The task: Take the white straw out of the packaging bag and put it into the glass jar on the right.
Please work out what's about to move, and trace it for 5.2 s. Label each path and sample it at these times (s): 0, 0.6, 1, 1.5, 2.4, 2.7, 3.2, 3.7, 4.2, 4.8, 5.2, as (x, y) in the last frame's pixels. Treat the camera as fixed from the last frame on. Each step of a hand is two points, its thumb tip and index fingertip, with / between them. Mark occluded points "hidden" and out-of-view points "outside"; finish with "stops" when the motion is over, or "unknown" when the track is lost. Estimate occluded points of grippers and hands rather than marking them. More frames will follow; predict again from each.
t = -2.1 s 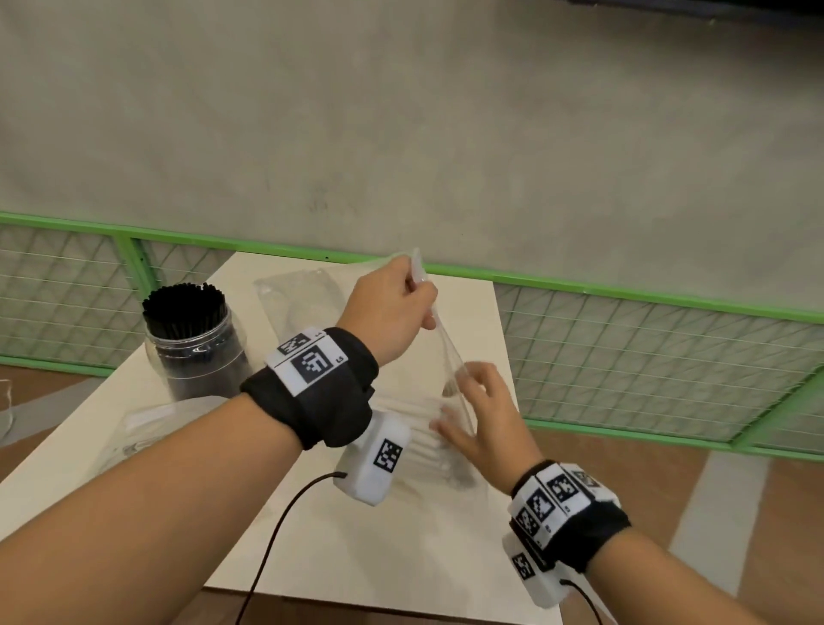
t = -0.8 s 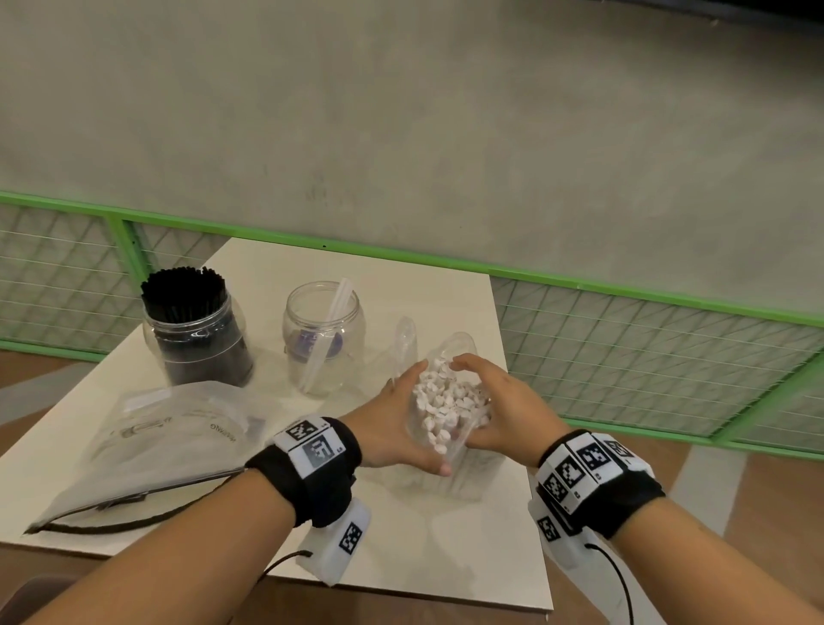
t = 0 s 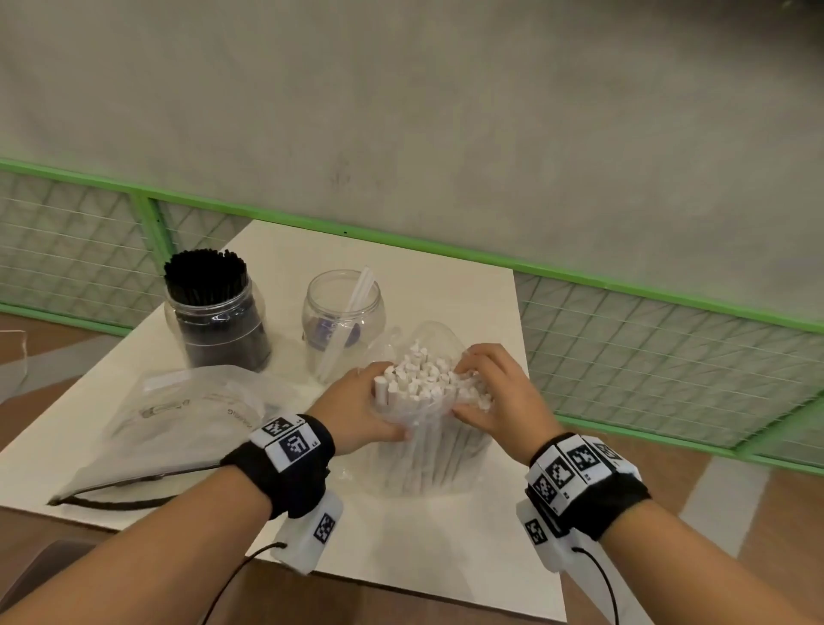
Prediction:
clear plastic bag of white straws: (425, 415) (425, 414) (428, 415) (433, 412) (437, 421) (434, 427) (435, 431) (440, 434) (441, 428) (444, 415) (444, 417)
left hand: (423, 440)/(403, 368) (414, 436)/(400, 321) (432, 436)/(428, 346) (432, 420)/(419, 338) (436, 452)/(423, 360) (423, 461)/(419, 352) (426, 373)/(429, 383) (417, 371)/(425, 390) (395, 374)/(395, 350) (407, 408)/(378, 399) (407, 395)/(408, 392)
right hand: (449, 409)/(454, 374) (440, 424)/(446, 385) (448, 422)/(465, 388) (480, 402)/(487, 392) (454, 444)/(465, 343) (447, 456)/(442, 373) (445, 465)/(440, 387) (450, 469)/(452, 390) (452, 441)/(467, 397) (456, 439)/(470, 372) (436, 459)/(479, 360)

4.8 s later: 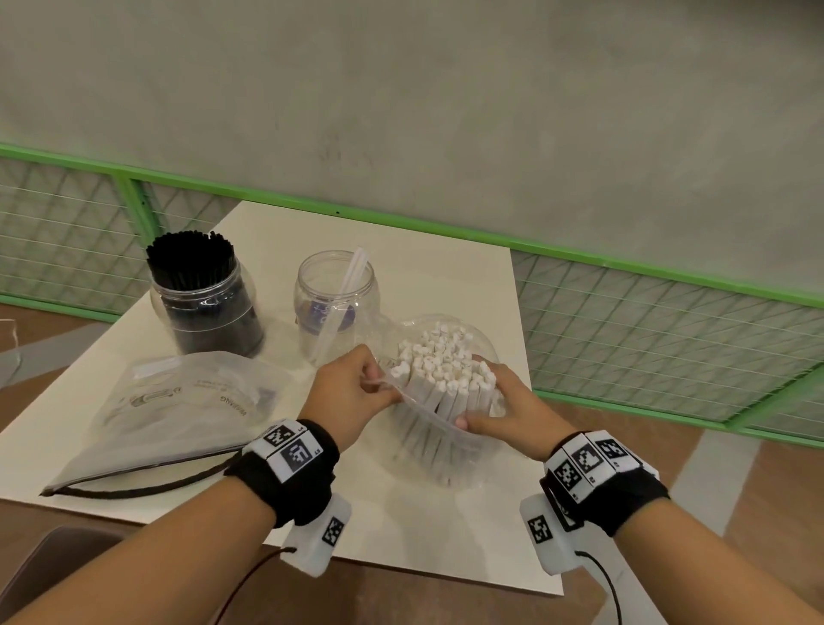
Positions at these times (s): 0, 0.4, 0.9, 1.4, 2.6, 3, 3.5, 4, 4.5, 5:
clear plastic bag of white straws: (440, 397) (441, 399) (443, 400) (447, 410) (436, 409) (404, 378) (372, 381) (387, 383) (353, 341) (193, 287)
left hand: (403, 391)/(373, 383) (402, 378)/(404, 375) (404, 385)/(411, 321) (446, 349)/(444, 357) (422, 434)/(399, 344) (401, 391)/(364, 312) (355, 378)/(314, 303) (393, 382)/(365, 284) (363, 345)/(341, 299) (186, 274)/(157, 221)
right hand: (453, 421)/(467, 354) (433, 442)/(476, 341) (429, 454)/(482, 355) (432, 452)/(482, 334) (439, 428)/(459, 369) (414, 408)/(426, 356) (400, 392)/(406, 369) (409, 401)/(416, 381) (366, 345)/(370, 318) (214, 283)/(221, 253)

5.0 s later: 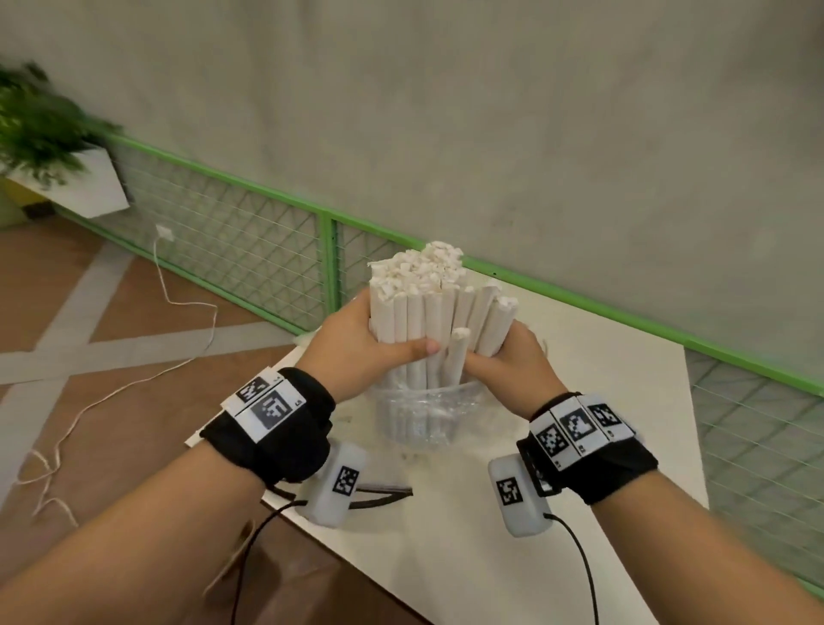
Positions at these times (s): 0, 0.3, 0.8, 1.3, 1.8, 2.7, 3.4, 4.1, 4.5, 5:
clear plastic bag of white straws: (429, 350) (380, 398) (387, 405) (372, 418) (393, 420) (396, 423) (391, 428) (400, 418) (406, 413) (404, 412)
bunch of white straws: hidden hidden (420, 396) (463, 355) (561, 298) (505, 349) hidden hidden hidden hidden
bunch of white straws: hidden hidden hidden hidden hidden hidden (466, 378) (542, 309) (505, 357) hidden
left hand: (441, 344)/(415, 290) (382, 388)/(359, 326) (390, 408)/(409, 334) (394, 389)/(401, 356) (405, 392)/(413, 361) (412, 394)/(417, 359) (400, 390)/(404, 381) stops
right hand: (443, 349)/(449, 321) (397, 407)/(402, 380) (398, 414)/(404, 386) (449, 339)/(442, 340) (546, 277)/(544, 281) (410, 408)/(419, 358) (443, 361)/(440, 360) (547, 265)/(547, 273) (530, 305)/(562, 297) (492, 314)/(507, 299)

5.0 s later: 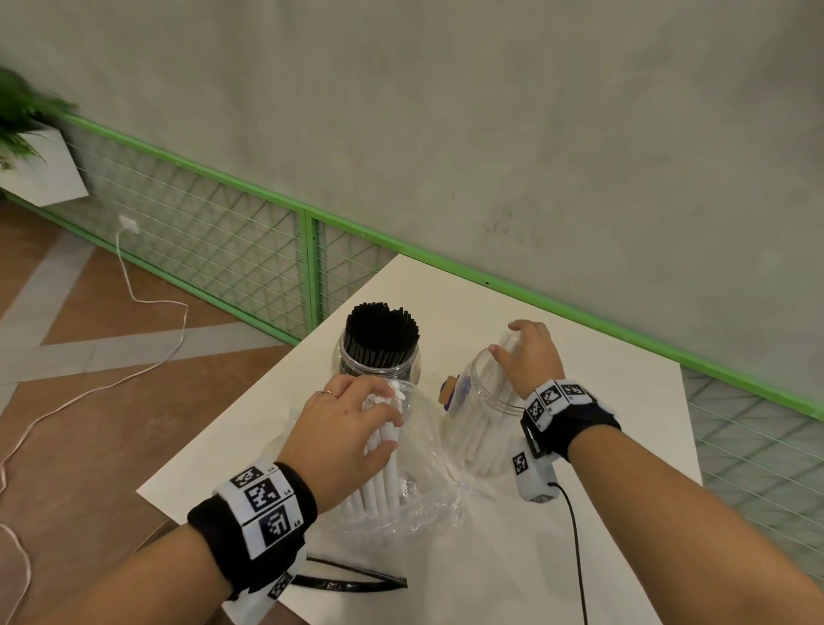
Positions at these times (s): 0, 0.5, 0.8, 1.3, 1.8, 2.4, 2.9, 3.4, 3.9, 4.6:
clear plastic bag of white straws: (397, 474) (395, 470) (394, 471) (387, 474) (376, 487) (380, 497) (374, 485) (379, 497) (392, 486) (398, 481)
bunch of white straws: hidden hidden hidden hidden hidden (410, 456) (424, 443) (438, 460) (517, 380) (523, 370)
left hand: (393, 447)/(395, 429) (391, 449)/(395, 430) (390, 447)/(394, 427) (390, 443)/(396, 415) (400, 464)/(397, 393) (393, 478)/(395, 403) (375, 455)/(378, 429) (382, 459)/(386, 435) stops
right hand: (493, 344)/(509, 326) (485, 361)/(492, 334) (498, 350)/(503, 333) (480, 358)/(488, 330) (359, 481)/(369, 430) (352, 485)/(375, 423) (395, 446)/(395, 435) (404, 482)/(408, 470) (487, 363)/(491, 358) (500, 344)/(518, 338)

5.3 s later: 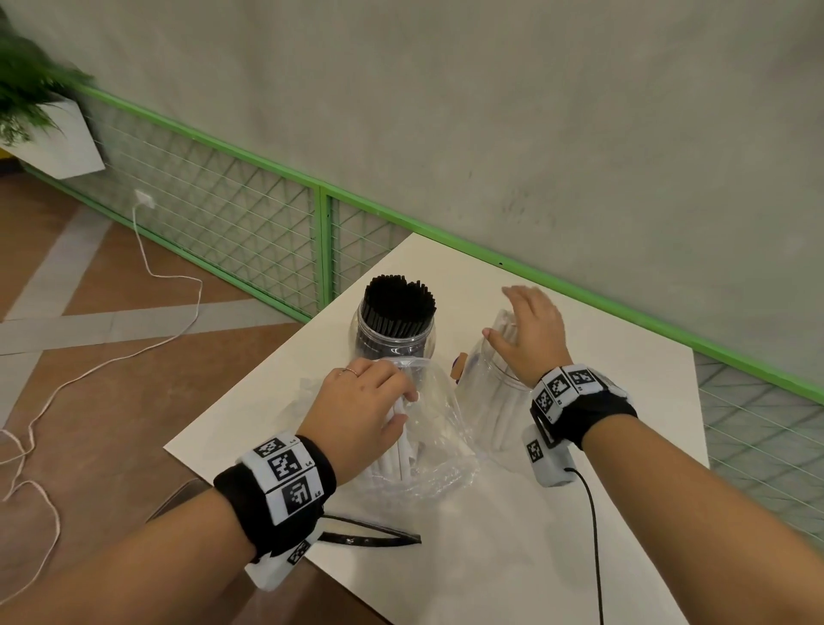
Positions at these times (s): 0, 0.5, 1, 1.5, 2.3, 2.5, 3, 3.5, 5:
clear plastic bag of white straws: (415, 445) (414, 441) (412, 441) (395, 447) (391, 453) (389, 459) (410, 451) stops
bunch of white straws: hidden hidden hidden hidden (452, 417) (446, 435) (609, 303) (551, 308) (500, 375)
right hand: (485, 327)/(503, 293) (491, 338)/(501, 317) (498, 334)/(518, 298) (388, 455)/(390, 399) (422, 429)/(423, 421) (414, 461)/(414, 447) (587, 286)/(578, 291) (535, 280)/(531, 287) (483, 337)/(514, 287)

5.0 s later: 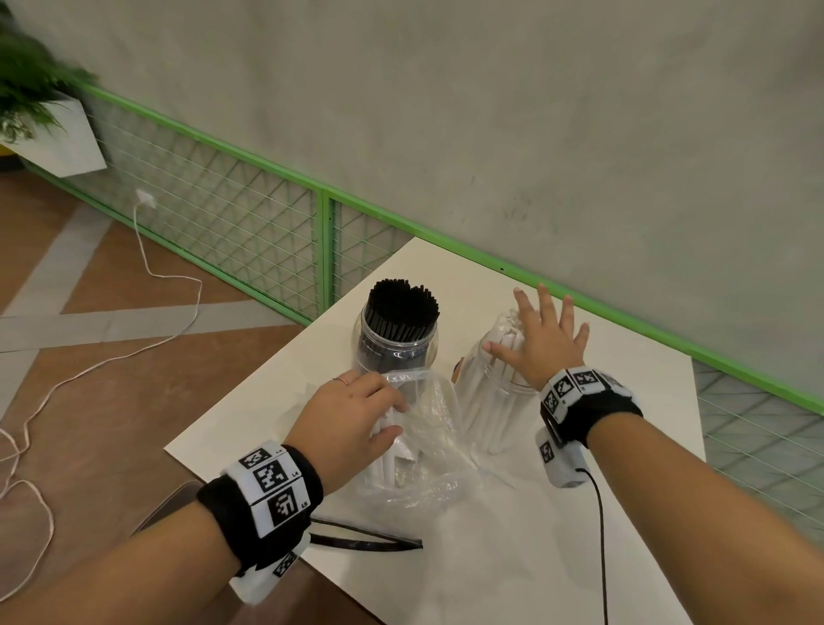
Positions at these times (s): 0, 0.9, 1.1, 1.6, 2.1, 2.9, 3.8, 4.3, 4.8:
clear plastic bag of white straws: (415, 451) (413, 448) (412, 450) (406, 447) (387, 450) (390, 450) (398, 446) (415, 441) (416, 441)
bunch of white straws: hidden hidden hidden hidden hidden (415, 417) (511, 378) (550, 320) (510, 362)
left hand: (399, 440)/(403, 417) (399, 439)/(403, 417) (398, 441)/(402, 418) (404, 430)/(405, 397) (395, 436)/(396, 396) (387, 416)/(387, 398) (394, 407)/(393, 393) (398, 404)/(398, 387) (399, 405)/(398, 387)
right hand: (486, 343)/(517, 293) (501, 344)/(513, 307) (494, 340)/(523, 294) (444, 415)/(437, 401) (386, 454)/(401, 398) (393, 418)/(399, 413) (467, 388)/(470, 387) (518, 314)/(528, 314) (517, 286)/(561, 254)

